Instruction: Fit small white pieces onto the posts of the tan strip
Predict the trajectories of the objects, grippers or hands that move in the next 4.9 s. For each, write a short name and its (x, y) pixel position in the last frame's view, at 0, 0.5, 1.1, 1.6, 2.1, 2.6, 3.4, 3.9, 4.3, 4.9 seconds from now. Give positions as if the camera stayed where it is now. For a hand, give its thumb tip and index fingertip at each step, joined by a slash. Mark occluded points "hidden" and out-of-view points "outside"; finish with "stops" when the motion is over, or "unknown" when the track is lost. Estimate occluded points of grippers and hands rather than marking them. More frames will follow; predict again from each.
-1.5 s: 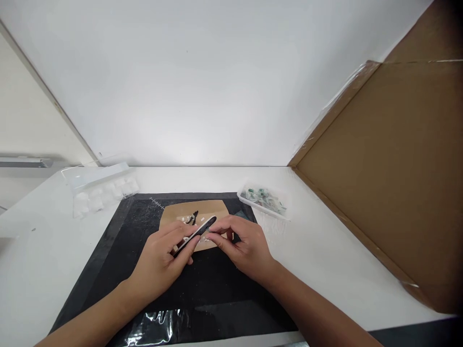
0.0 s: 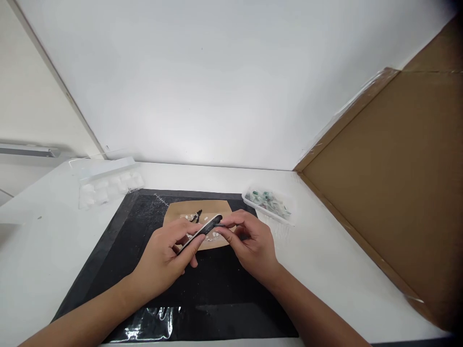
green artificial nail tip: (217, 226) (229, 218) (225, 215) (230, 210) (224, 219) (217, 223) (214, 218) (216, 223) (212, 227) (218, 222)
right hand: (219, 226)/(220, 225) (232, 218)/(235, 219) (227, 221)/(222, 208) (230, 216)/(223, 204) (222, 227)/(222, 215) (219, 230)/(217, 223) (215, 223)/(214, 216) (219, 225)/(215, 222) (217, 228)/(212, 226) (224, 223)/(218, 229)

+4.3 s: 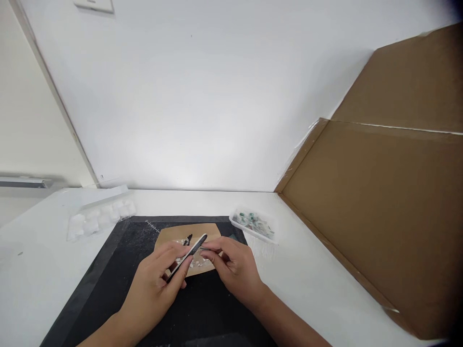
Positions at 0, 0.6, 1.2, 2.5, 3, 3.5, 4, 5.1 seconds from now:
black nail file with white edge: (187, 257) (189, 258) (185, 256) (182, 252) (181, 249) (182, 251) (179, 248) hidden
green artificial nail tip: (202, 250) (207, 244) (201, 245) (263, 212) hidden hidden hidden hidden
left hand: (191, 262)/(196, 248) (193, 264)/(199, 251) (189, 258)/(198, 249) (185, 254)/(192, 243) (186, 254)/(191, 241) (185, 256)/(189, 242) (183, 255)/(185, 240) unknown
right hand: (206, 250)/(202, 249) (212, 244)/(207, 251) (206, 244)/(207, 254) (263, 212)/(262, 210) (275, 207)/(268, 211) (268, 210)/(267, 216) (272, 215)/(267, 202) (253, 215)/(247, 219)

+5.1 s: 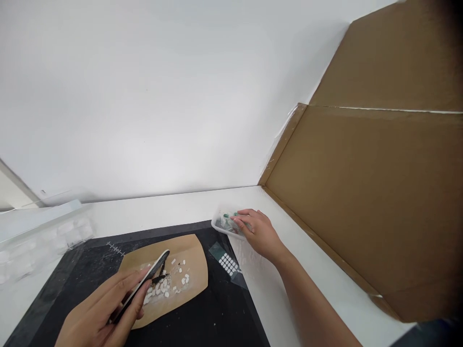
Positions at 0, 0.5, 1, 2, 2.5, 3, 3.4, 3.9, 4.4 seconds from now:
right hand: (236, 218)/(230, 222) (233, 226)/(232, 228) (243, 211)/(243, 212) (248, 209)/(242, 209) (249, 210)/(244, 210) unknown

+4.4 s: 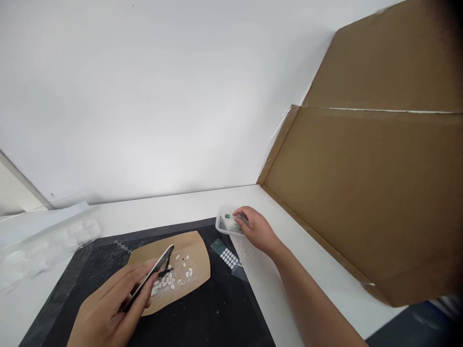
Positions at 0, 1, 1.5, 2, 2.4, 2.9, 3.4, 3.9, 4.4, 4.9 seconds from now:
black nail file with white edge: (149, 277) (149, 276) (149, 276) (149, 276) (149, 276) (149, 276) (154, 280) (161, 284) (156, 289) (160, 285)
small pale artificial nail tip: hidden hidden hidden (244, 205) (246, 204) (244, 205) (207, 237) (182, 262) (179, 265) (174, 272)
left hand: (152, 286)/(155, 265) (153, 286)/(154, 263) (152, 288)/(154, 264) (152, 287)/(154, 263) (153, 287)/(154, 263) (153, 287)/(155, 264) (157, 286)/(164, 269) (158, 290)/(172, 273) stops
right hand: (237, 217)/(235, 217) (244, 208)/(243, 205) (243, 208)/(242, 210) (245, 206)/(243, 205) (247, 205)/(246, 204) (243, 205)/(243, 207) (211, 241)/(207, 240) (186, 268)/(185, 273) (183, 271)/(181, 275) (179, 270)/(183, 281)

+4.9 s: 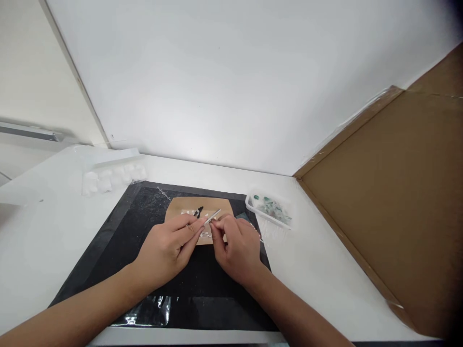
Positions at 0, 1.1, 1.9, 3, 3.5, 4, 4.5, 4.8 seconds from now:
black nail file with white edge: (201, 227) (203, 223) (201, 225) (189, 208) stops
small pale artificial nail tip: (211, 222) (213, 218) (210, 229) (227, 212) (254, 193) (270, 192) hidden hidden
left hand: (200, 231)/(213, 222) (197, 231)/(209, 221) (200, 230)/(210, 227) (191, 216)/(198, 217) (188, 211)/(194, 212) (189, 213)/(194, 214) stops
right hand: (216, 222)/(219, 231) (215, 221)/(218, 231) (211, 230)/(213, 232) (230, 211)/(234, 214) (255, 195)/(252, 193) (277, 192)/(269, 193) (291, 190)/(283, 190) (289, 200)/(292, 210)

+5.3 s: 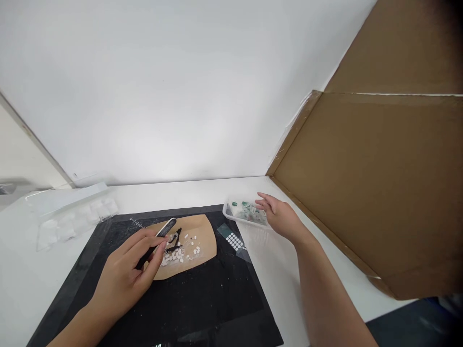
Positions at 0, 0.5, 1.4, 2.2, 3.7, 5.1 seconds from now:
small translucent artificial nail tip: hidden hidden hidden (247, 204) (259, 199) (220, 215)
left hand: (162, 247)/(167, 244) (163, 248)/(167, 244) (161, 249)/(167, 247) (160, 248)/(166, 246) (161, 250)/(167, 247) (163, 250)/(166, 230)
right hand: (265, 205)/(257, 193) (250, 212)/(253, 202) (244, 211)/(242, 207) (247, 204)/(246, 203) (264, 195)/(263, 205) (223, 219)/(217, 217)

